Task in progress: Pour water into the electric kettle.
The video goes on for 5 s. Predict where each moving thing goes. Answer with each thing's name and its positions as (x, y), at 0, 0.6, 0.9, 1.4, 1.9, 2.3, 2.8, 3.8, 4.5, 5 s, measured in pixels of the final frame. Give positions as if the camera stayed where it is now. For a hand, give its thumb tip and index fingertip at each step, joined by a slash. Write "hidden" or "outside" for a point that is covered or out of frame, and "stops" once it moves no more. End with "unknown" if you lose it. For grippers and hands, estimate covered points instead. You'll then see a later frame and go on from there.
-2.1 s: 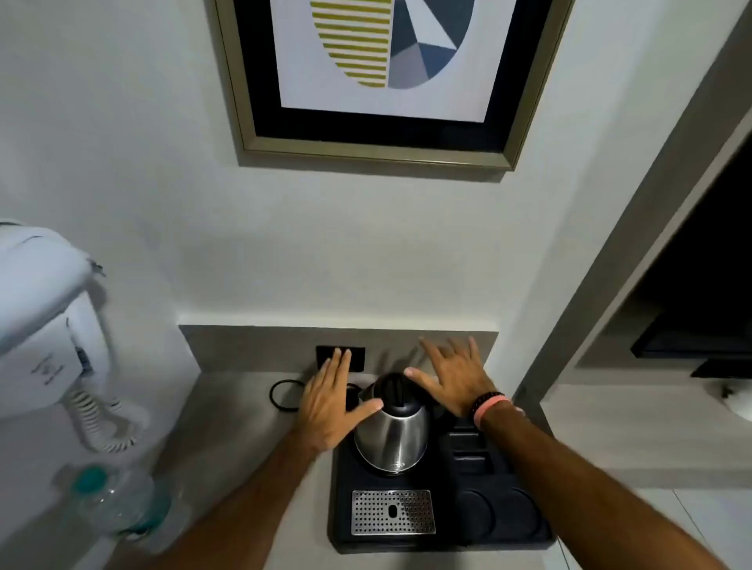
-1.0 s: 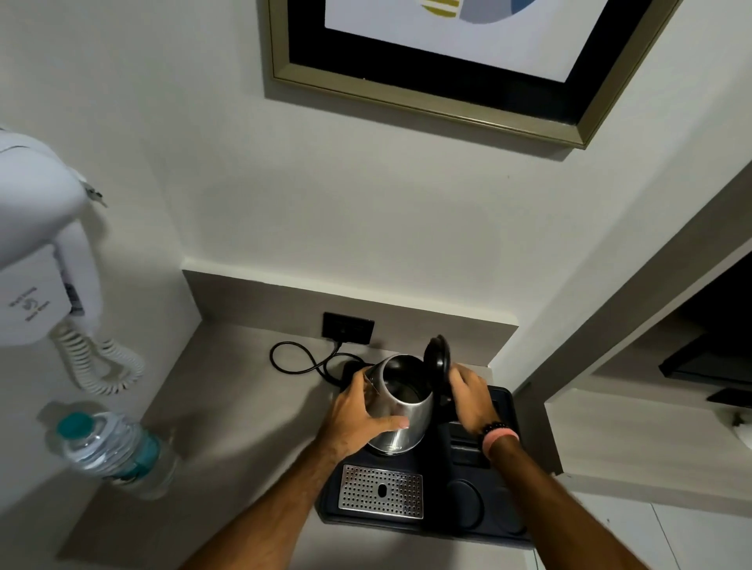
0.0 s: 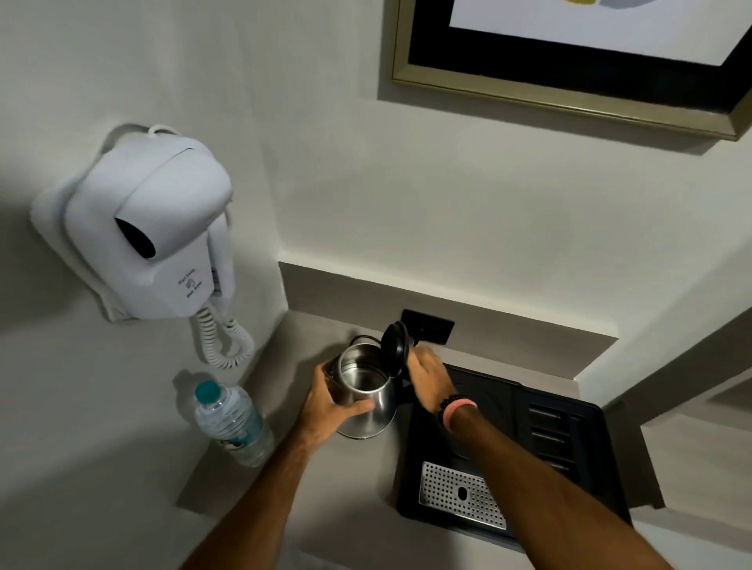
clear plastic water bottle: (236, 424) (236, 424) (236, 426) (235, 430) (228, 423) (228, 423) (227, 417) (296, 426) (288, 436) (285, 439)
teal bottle cap: (208, 391) (208, 391) (207, 391) (205, 390) (301, 431) (311, 471) stops
left hand: (375, 410)/(340, 366) (352, 393)/(314, 348) (249, 381)/(226, 358) (213, 393)/(203, 393) (308, 440)/(300, 421) (317, 484)/(305, 465) (279, 412)/(212, 397) (325, 433)/(319, 384) (318, 435)/(309, 394) (315, 443)/(305, 395)
right hand: (408, 348)/(401, 367) (397, 358)/(404, 328) (397, 359)/(403, 329) (396, 359)/(402, 331) (396, 359)/(403, 330) (397, 361)/(402, 332) (395, 359)/(401, 330) stops

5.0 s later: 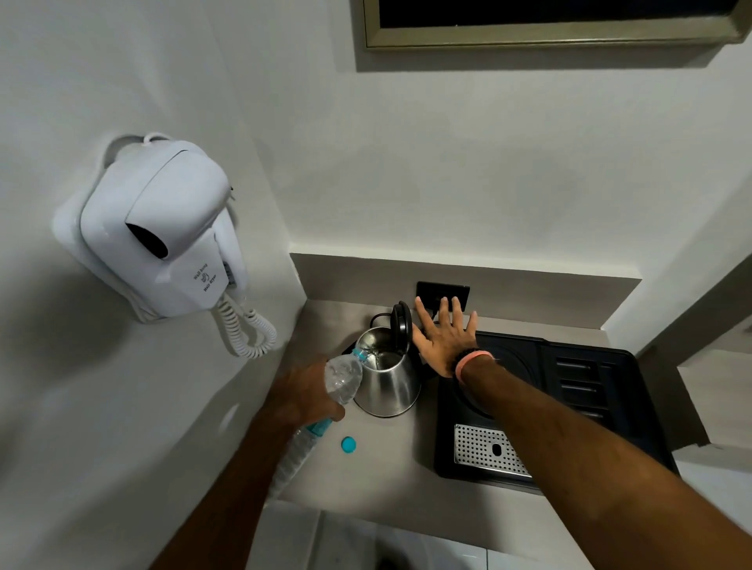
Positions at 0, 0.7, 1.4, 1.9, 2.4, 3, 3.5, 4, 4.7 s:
clear plastic water bottle: (317, 415) (319, 414) (317, 415) (317, 415) (318, 416) (320, 416) (317, 412) (292, 395) (284, 401)
left hand: (347, 416)/(331, 373) (348, 412)/(334, 370) (346, 416)/(333, 369) (347, 417)/(332, 370) (347, 417)/(333, 372) (350, 419)/(336, 373) (346, 408)/(329, 363) (317, 386)/(270, 367) (309, 413)/(263, 404)

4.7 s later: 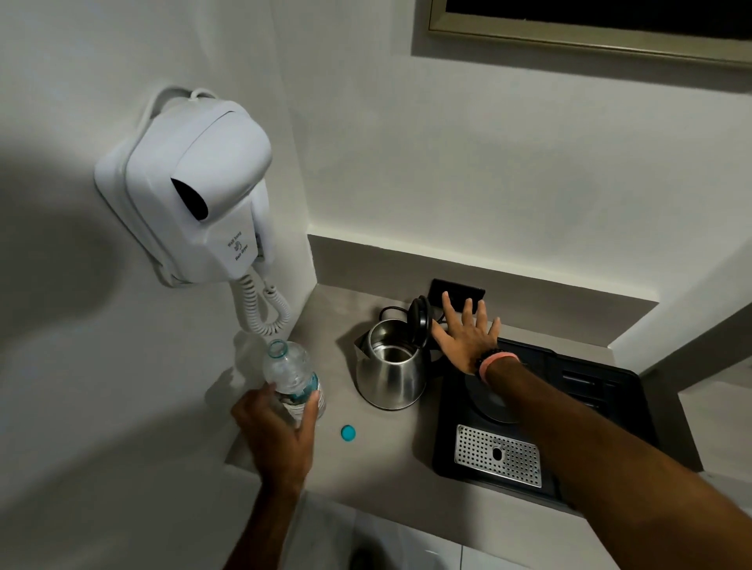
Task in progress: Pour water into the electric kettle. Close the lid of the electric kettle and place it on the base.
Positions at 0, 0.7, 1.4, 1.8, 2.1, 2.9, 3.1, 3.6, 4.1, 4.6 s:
stainless steel electric kettle: (391, 365) (391, 365) (391, 365) (391, 365) (390, 365) (402, 363) (399, 363) (425, 341) (524, 357) (534, 368)
teal bottle cap: (348, 433) (351, 411) (276, 346) stops
left hand: (319, 397)/(274, 383) (356, 409)/(348, 395) (290, 355)/(277, 349) (281, 357)/(262, 334) (311, 331)/(282, 306) (420, 367)/(380, 311) (418, 378)/(365, 312) (440, 359)/(412, 299) (547, 376)/(503, 306) (556, 388)/(509, 317)
right hand: (430, 323)/(447, 295) (430, 325)/(447, 295) (430, 324)/(445, 296) (429, 324)/(446, 296) (406, 323)/(435, 291) (414, 354)/(427, 308) (427, 355)/(426, 318) (458, 330)/(457, 313) (563, 349)/(561, 331) (571, 358)/(569, 339)

